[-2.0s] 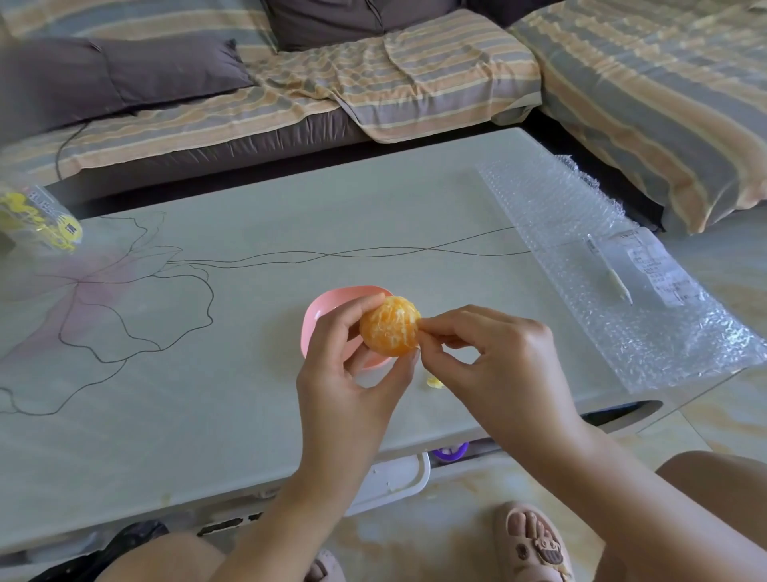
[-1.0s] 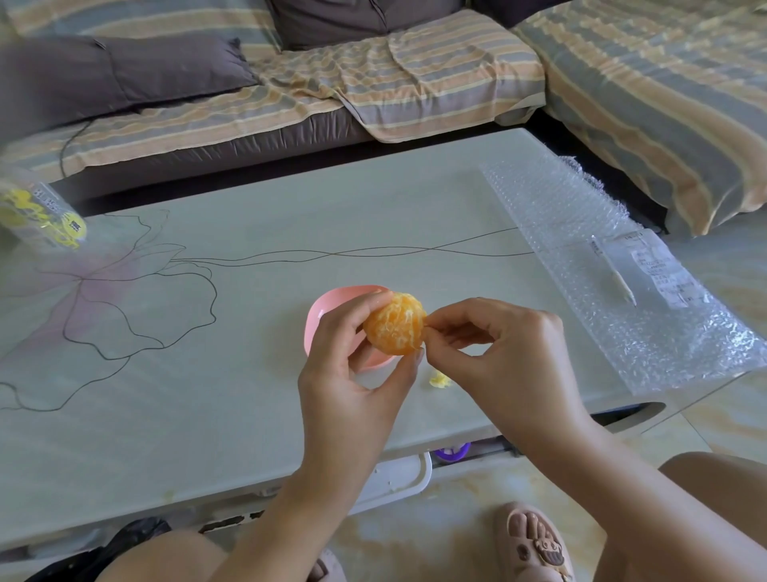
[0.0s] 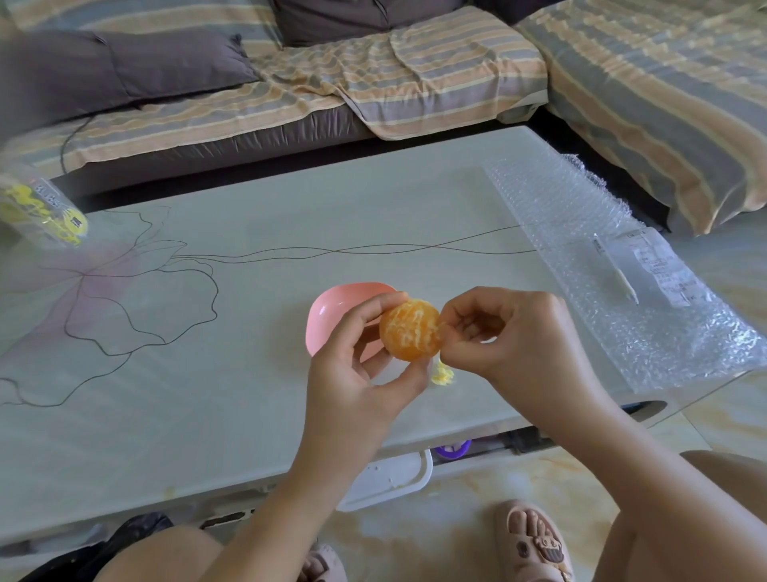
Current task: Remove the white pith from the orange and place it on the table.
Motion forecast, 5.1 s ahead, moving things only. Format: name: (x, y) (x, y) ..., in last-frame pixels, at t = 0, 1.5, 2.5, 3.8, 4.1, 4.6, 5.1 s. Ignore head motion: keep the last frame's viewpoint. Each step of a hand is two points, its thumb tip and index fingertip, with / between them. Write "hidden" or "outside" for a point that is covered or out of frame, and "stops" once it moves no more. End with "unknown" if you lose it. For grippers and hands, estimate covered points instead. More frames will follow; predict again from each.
peeled orange: (411, 330) (405, 329) (393, 341) (402, 338) (398, 332) (395, 324) (391, 328)
left hand: (442, 360)/(412, 299) (415, 356)/(401, 305) (394, 338)/(398, 330) (399, 343)/(419, 332) (391, 334)/(414, 324) (398, 336)/(402, 308) (387, 326)/(403, 317)
right hand: (442, 342)/(441, 342) (444, 330)/(457, 337) (449, 329)/(428, 330) (422, 346)/(429, 343) (424, 341)/(426, 337) (414, 345)/(420, 338) (416, 327)/(420, 331)

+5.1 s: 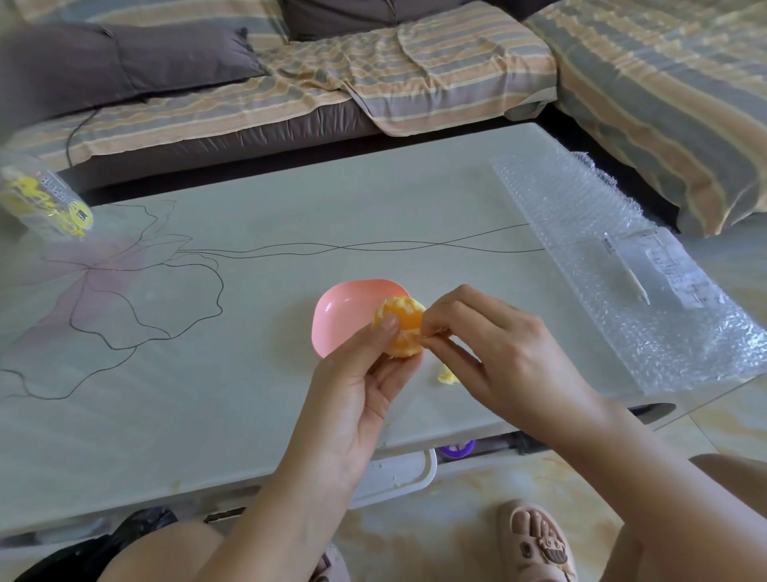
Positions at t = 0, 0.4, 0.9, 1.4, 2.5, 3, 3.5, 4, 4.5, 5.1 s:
left hand: (397, 324)/(414, 315) (411, 324)/(412, 313) (402, 319)/(418, 316) (421, 334)/(412, 317) (425, 331)/(407, 311) (406, 322)/(423, 317) (416, 316)/(414, 313) (389, 304)/(409, 311) (396, 327)/(409, 312) (435, 341)/(403, 290)
right hand: (427, 325)/(431, 330) (420, 346)/(432, 340) (425, 332)/(434, 335) (422, 356)/(440, 341) (428, 348)/(433, 345) (434, 343)/(441, 342) (438, 343)/(442, 344) (456, 352)/(458, 348) (476, 324)/(457, 323) (449, 315)/(443, 306)

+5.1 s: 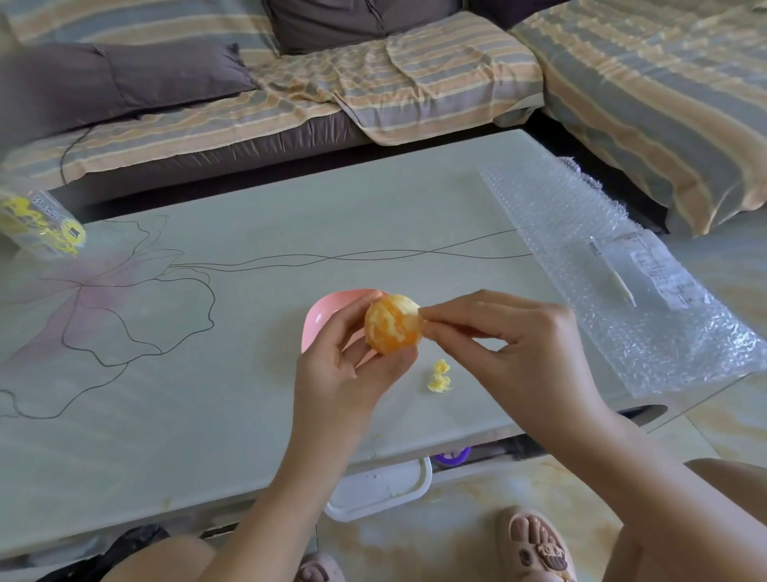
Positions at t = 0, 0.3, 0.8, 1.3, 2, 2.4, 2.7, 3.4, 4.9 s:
peeled orange: (393, 324) (391, 322) (387, 321) (395, 325) (394, 318) (402, 316) (407, 319) (384, 332) (390, 344)
left hand: (418, 351)/(386, 300) (421, 350)/(383, 291) (419, 348)/(377, 288) (428, 349)/(387, 294) (422, 337)/(385, 281) (425, 337)/(389, 277) (435, 346)/(399, 288) (401, 354)/(386, 307) (419, 357)/(412, 331)
right hand: (430, 324)/(423, 316) (425, 327)/(418, 322) (424, 325)/(416, 324) (435, 323)/(429, 329) (432, 327)/(420, 320) (433, 324)/(432, 327) (436, 318)/(438, 325) (460, 331)/(434, 331) (424, 334)/(424, 341)

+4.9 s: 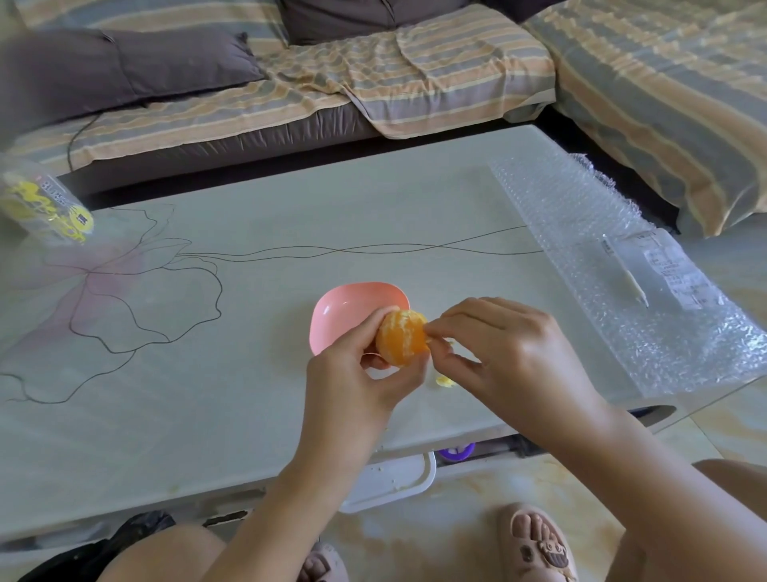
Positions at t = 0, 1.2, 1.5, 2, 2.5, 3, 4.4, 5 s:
peeled orange: (403, 337) (411, 331) (415, 330) (422, 336) (420, 331) (422, 316) (416, 323) (412, 322)
left hand: (432, 351)/(426, 324) (438, 350)/(424, 316) (439, 354)/(428, 317) (442, 368)/(431, 309) (414, 340)/(429, 319) (440, 361)/(420, 284) (446, 375)/(425, 291) (434, 366)/(417, 292)
right hand: (438, 328)/(436, 335) (447, 338)/(443, 337) (452, 338)/(451, 337) (473, 314)/(478, 323) (462, 312)/(447, 306) (448, 329)/(479, 320) (448, 332)/(485, 334) (447, 319)/(442, 317)

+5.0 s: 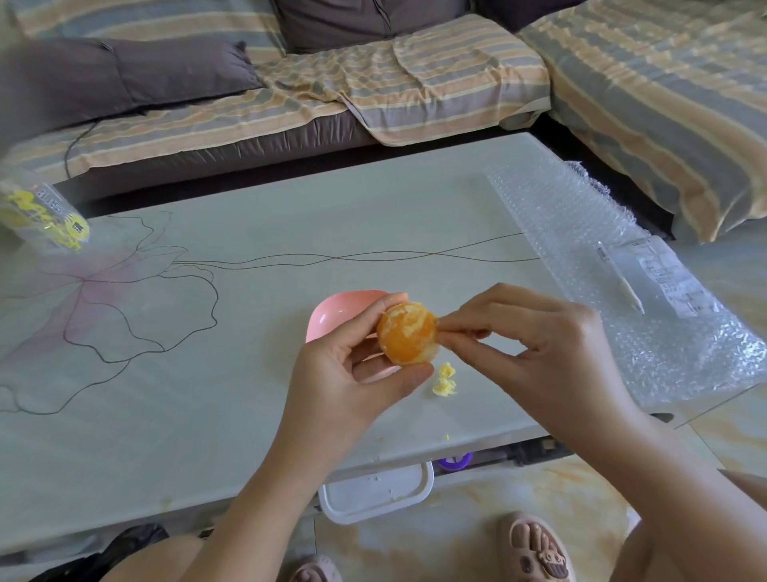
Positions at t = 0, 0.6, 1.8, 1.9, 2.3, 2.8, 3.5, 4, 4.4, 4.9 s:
peeled orange: (407, 332) (413, 336) (411, 334) (413, 336) (416, 335) (406, 327) (383, 329) (393, 334) (418, 320) (408, 311)
left hand: (429, 378)/(412, 303) (452, 382)/(418, 304) (440, 369)/(416, 294) (441, 383)/(419, 296) (441, 381)/(423, 307) (430, 363)/(409, 301) (407, 352)/(389, 311) (422, 346)/(398, 319) (431, 337)/(436, 308) (439, 337)/(402, 299)
right hand: (442, 330)/(437, 328) (448, 346)/(449, 342) (442, 329)/(460, 332) (447, 328)/(459, 332) (452, 336)/(466, 335) (440, 345)/(471, 344) (472, 333)/(442, 335) (455, 330)/(438, 328) (445, 319)/(444, 309) (435, 323)/(432, 302)

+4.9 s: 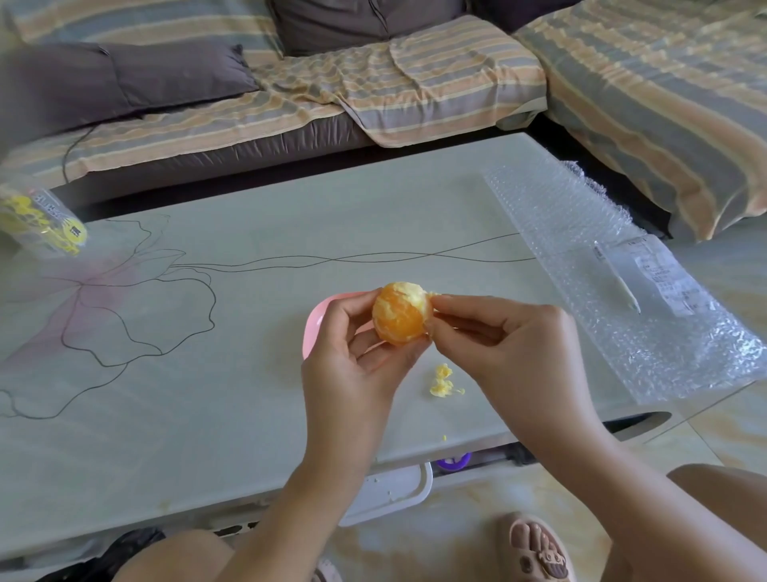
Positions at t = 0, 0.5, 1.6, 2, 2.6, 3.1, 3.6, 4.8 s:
left hand: (433, 337)/(396, 301) (436, 336)/(396, 301) (426, 338)/(388, 304) (421, 342)/(397, 302) (412, 340)/(388, 292) (407, 334)/(380, 285) (405, 333)/(385, 286) (432, 341)/(403, 298)
right hand: (429, 324)/(426, 303) (428, 322)/(420, 299) (443, 305)/(428, 308) (433, 319)/(424, 311) (440, 324)/(433, 333) (435, 317)/(417, 310) (441, 322)/(428, 321) (432, 344)/(436, 343)

